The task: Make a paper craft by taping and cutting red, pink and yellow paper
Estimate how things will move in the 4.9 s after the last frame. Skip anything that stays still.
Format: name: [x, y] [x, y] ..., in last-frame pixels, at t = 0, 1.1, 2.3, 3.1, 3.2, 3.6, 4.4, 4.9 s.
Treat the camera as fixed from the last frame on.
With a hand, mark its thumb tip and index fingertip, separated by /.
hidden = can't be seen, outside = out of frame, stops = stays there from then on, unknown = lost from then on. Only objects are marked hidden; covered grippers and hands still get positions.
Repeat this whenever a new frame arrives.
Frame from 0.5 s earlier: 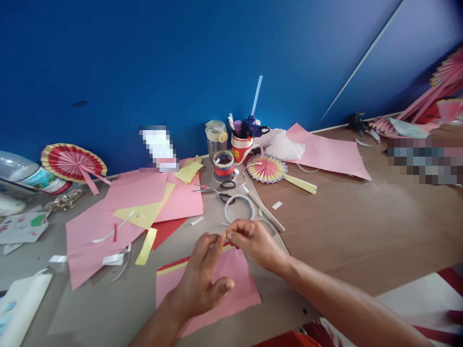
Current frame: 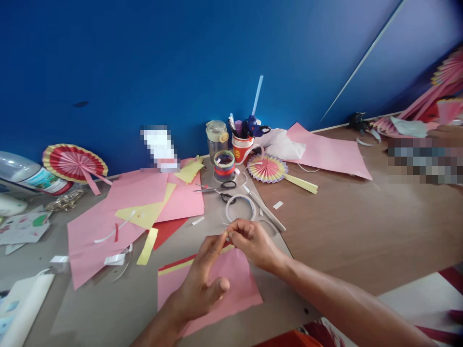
left hand: [225, 282]/[227, 231] [182, 244]/[224, 233] [191, 239]/[231, 238] [190, 234]/[221, 228] [188, 232]/[213, 224] [233, 268]/[241, 263] [234, 272]/[241, 254] [233, 270]/[241, 251]
right hand: [230, 235]/[228, 239] [245, 217]/[237, 216] [232, 234]/[228, 237] [237, 240]/[232, 246] [241, 233]/[239, 239] [247, 232]/[247, 235] [252, 240]/[246, 239] [251, 246]/[242, 252]

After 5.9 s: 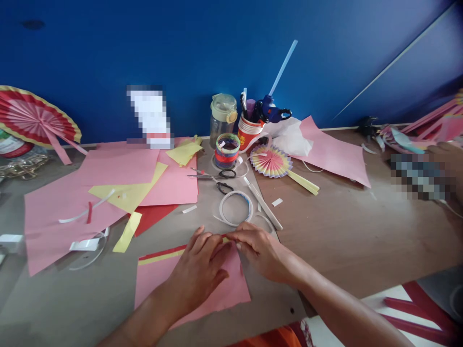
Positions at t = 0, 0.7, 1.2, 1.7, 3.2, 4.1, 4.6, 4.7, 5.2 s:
right hand: [239, 243]/[227, 248] [241, 244]/[232, 249] [241, 248]/[233, 253] [238, 235]/[238, 242] [241, 235]/[243, 242] [237, 235]/[234, 234] [235, 235]/[233, 235] [235, 235]/[233, 235] [231, 231]/[234, 231]

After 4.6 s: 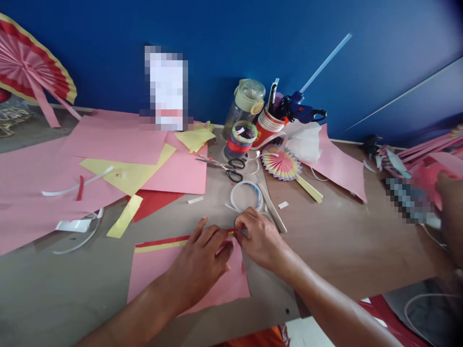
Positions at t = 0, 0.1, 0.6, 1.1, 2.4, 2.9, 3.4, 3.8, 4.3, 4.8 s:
pink sheet with red and yellow border: [190, 275] [190, 275] [190, 275] [190, 275] [190, 275] [190, 275] [190, 275] [190, 275] [190, 275] [193, 264]
left hand: [228, 262]/[231, 247] [227, 262]/[231, 247] [229, 263]/[234, 240] [229, 260]/[234, 238] [227, 255]/[237, 242] [228, 255]/[240, 242] [230, 255]/[233, 246] stops
right hand: [240, 232]/[238, 232] [240, 232]/[238, 232] [236, 228]/[239, 227] [236, 223]/[244, 226] [252, 237]/[232, 236] [249, 233]/[236, 239] [253, 240]/[238, 240] [252, 242]/[240, 238] [252, 244]/[237, 237] [259, 242]/[241, 236]

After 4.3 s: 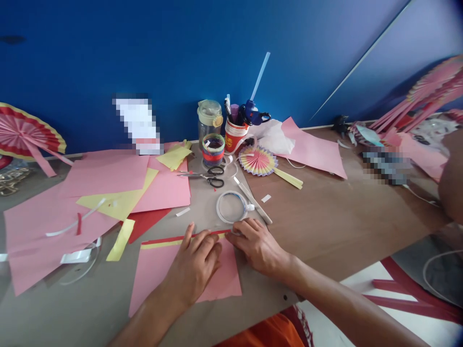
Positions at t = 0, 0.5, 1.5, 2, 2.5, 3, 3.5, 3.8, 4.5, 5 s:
pink sheet with red and yellow border: [187, 271] [186, 270] [185, 276] [185, 272] [190, 271] [204, 254] [199, 252] [218, 237] [207, 219] [212, 221]
white tape roll: [231, 207] [231, 207] [231, 207] [231, 207] [236, 195] [248, 185] stops
left hand: [220, 256]/[222, 247] [218, 256]/[222, 248] [213, 252]/[217, 249] [207, 254]/[217, 239] [217, 266]/[226, 257] [227, 257]/[234, 253] [239, 267]/[241, 260] [202, 252]/[220, 240] [196, 226]/[191, 219] [199, 226]/[196, 220]
right hand: [240, 242]/[226, 238] [247, 239]/[230, 237] [231, 243]/[223, 243] [247, 225]/[236, 223] [245, 209]/[242, 212] [249, 202]/[239, 198] [214, 228]/[222, 235] [233, 200]/[234, 209] [237, 200]/[230, 212] [236, 204]/[234, 209]

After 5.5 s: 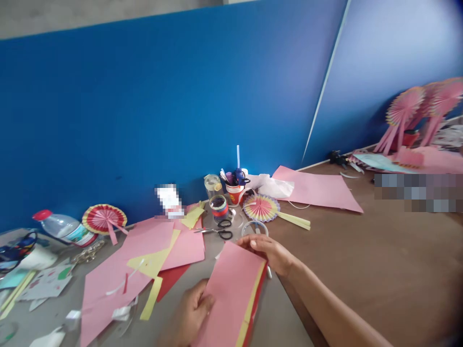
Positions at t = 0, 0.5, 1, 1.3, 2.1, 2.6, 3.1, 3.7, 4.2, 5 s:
pink sheet with red and yellow border: [231, 294] [236, 315] [238, 317] [238, 316] [234, 316] stops
yellow paper strip: [151, 298] [151, 298] [151, 298] [151, 298] [151, 298] [151, 298] [151, 298] [152, 310] [199, 272] [210, 279]
left hand: [217, 295]/[222, 287] [207, 296]/[216, 278] [205, 287]/[214, 276] [206, 287]/[212, 273] [207, 284]/[209, 291] [197, 279]/[197, 263] [192, 280]/[199, 281] [191, 322]/[198, 313] [174, 283]/[168, 269] [196, 275]/[198, 280]
right hand: [249, 244]/[238, 245] [250, 281]/[237, 277] [257, 278]/[247, 278] [245, 268]/[244, 271] [253, 248]/[249, 248] [242, 249]/[238, 243] [198, 273]/[189, 273] [156, 296]/[150, 301] [205, 269]/[206, 275] [218, 271]/[218, 274]

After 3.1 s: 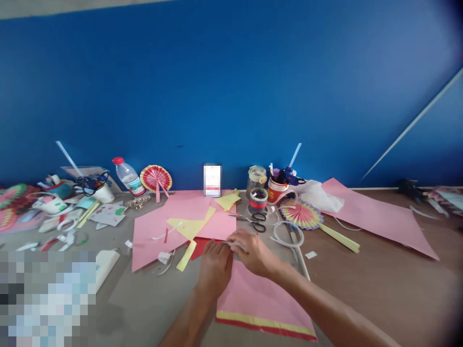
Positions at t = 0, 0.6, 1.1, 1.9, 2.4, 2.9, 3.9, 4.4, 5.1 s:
yellow paper strip: [186, 255] [185, 261] [232, 247] [237, 258] [237, 264] [248, 242] [254, 243] stops
square yellow paper piece: [227, 201] [227, 201] [227, 201] [227, 201] [227, 201] [227, 201] [226, 202] [237, 220] [239, 220]
left hand: [228, 250]/[234, 253] [238, 280]/[245, 276] [218, 245]/[212, 233] [233, 247]/[232, 252] [229, 249]/[227, 245] [229, 247]/[228, 254] [231, 252]/[232, 264] [221, 237]/[220, 232] [233, 241]/[227, 233]
right hand: [236, 245]/[227, 243] [191, 251]/[186, 253] [241, 245]/[241, 251] [251, 252]/[251, 254] [254, 250]/[253, 256] [263, 236]/[259, 242] [224, 196]/[223, 197] [244, 213]/[245, 220] [251, 221]/[252, 225]

